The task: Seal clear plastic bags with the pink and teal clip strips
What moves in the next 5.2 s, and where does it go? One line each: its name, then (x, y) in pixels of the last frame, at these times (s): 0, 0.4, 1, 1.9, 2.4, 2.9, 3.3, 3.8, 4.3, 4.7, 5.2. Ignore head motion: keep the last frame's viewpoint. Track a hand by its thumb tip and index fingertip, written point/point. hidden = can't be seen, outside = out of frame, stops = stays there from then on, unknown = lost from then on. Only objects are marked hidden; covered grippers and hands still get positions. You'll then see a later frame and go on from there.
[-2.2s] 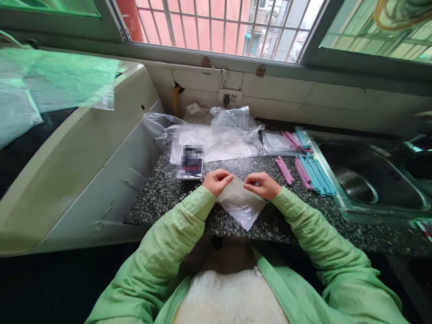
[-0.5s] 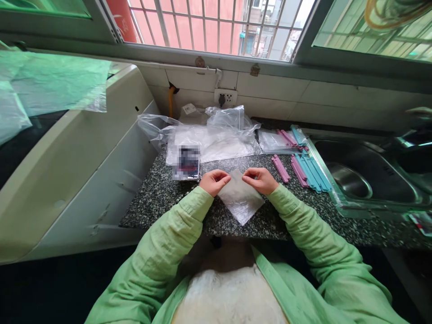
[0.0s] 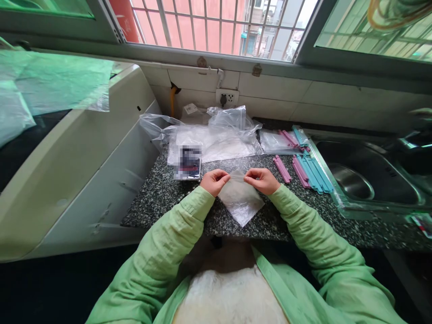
right hand: (243, 179)/(245, 182) (241, 177)/(243, 179) (242, 177)/(245, 182) (242, 176)/(243, 179) (243, 175)/(244, 178) (244, 174)/(244, 176) (241, 175)/(242, 177) (242, 174)/(242, 177) (244, 172)/(244, 175) stops

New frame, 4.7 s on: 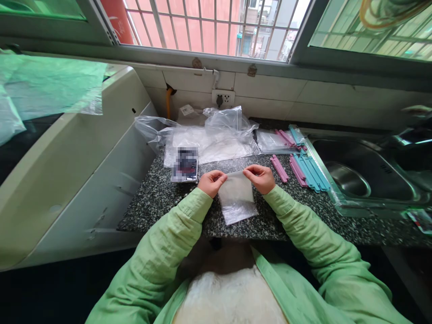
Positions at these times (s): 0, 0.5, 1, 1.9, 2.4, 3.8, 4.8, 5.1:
right hand: (243, 171)/(243, 174) (241, 173)/(240, 173) (239, 176)/(240, 179) (240, 175)/(241, 178) (234, 177)/(234, 177) (237, 173)/(238, 176) stops

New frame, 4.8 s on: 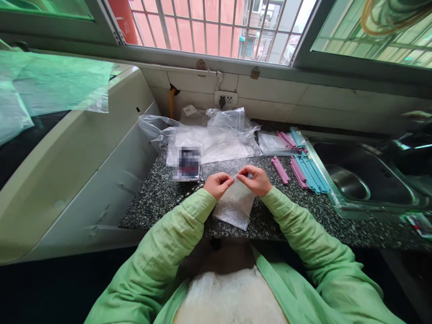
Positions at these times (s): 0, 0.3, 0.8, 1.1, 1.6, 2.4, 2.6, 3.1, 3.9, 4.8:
small clear plastic bag: (235, 202) (235, 201) (236, 195) (236, 196) (237, 198) (240, 192) (240, 192) (240, 193) (243, 189) (244, 188)
right hand: (237, 176)/(239, 178) (239, 174)/(240, 176) (243, 170)/(244, 172) (243, 170)/(244, 172) (241, 175)/(243, 177) (245, 170)/(247, 173) (246, 169)/(247, 172) (245, 169)/(246, 172) (250, 166)/(251, 168) (251, 165)/(251, 167)

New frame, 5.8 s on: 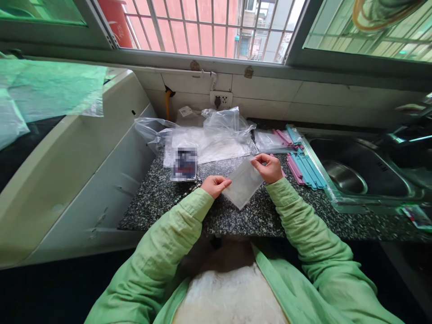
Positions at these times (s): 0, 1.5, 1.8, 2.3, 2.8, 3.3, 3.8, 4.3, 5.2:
small clear plastic bag: (243, 184) (247, 180) (245, 183) (243, 185) (243, 185) (239, 191) (239, 193) (235, 199) (232, 204)
right hand: (251, 160)/(252, 162) (257, 157)/(258, 160) (252, 160)/(253, 162) (251, 161)/(252, 164) (250, 162)/(251, 165) (245, 167)/(247, 170) (245, 169)/(246, 171) (240, 174)/(242, 177) (235, 178)/(237, 180)

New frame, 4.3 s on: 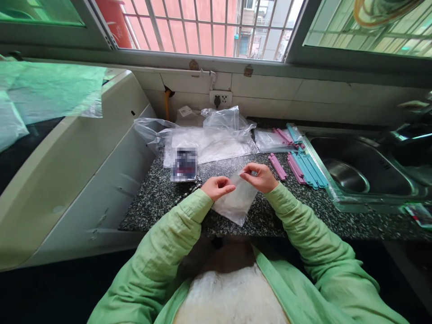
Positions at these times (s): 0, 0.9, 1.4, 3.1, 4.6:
small clear plastic bag: (236, 199) (233, 204) (231, 206) (230, 192) (228, 192)
teal clip strip: hidden hidden hidden (313, 167) (242, 170)
left hand: (237, 188)/(230, 191) (237, 189)/(229, 194) (236, 185)/(231, 190) (230, 179)/(228, 179) (229, 177)/(229, 175)
right hand: (240, 174)/(242, 176) (236, 177)/(238, 180) (234, 179)/(236, 180) (316, 169)/(317, 168) (248, 172)/(249, 171)

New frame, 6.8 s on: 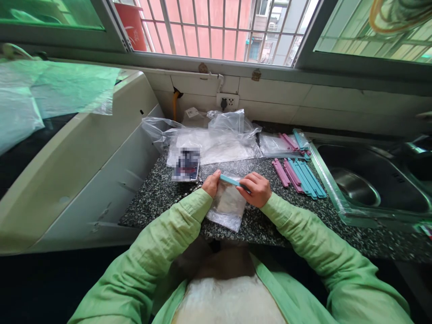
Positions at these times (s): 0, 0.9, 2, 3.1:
right hand: (238, 187)/(239, 185) (238, 187)/(238, 186) (239, 186)/(239, 185) (245, 181)/(246, 177)

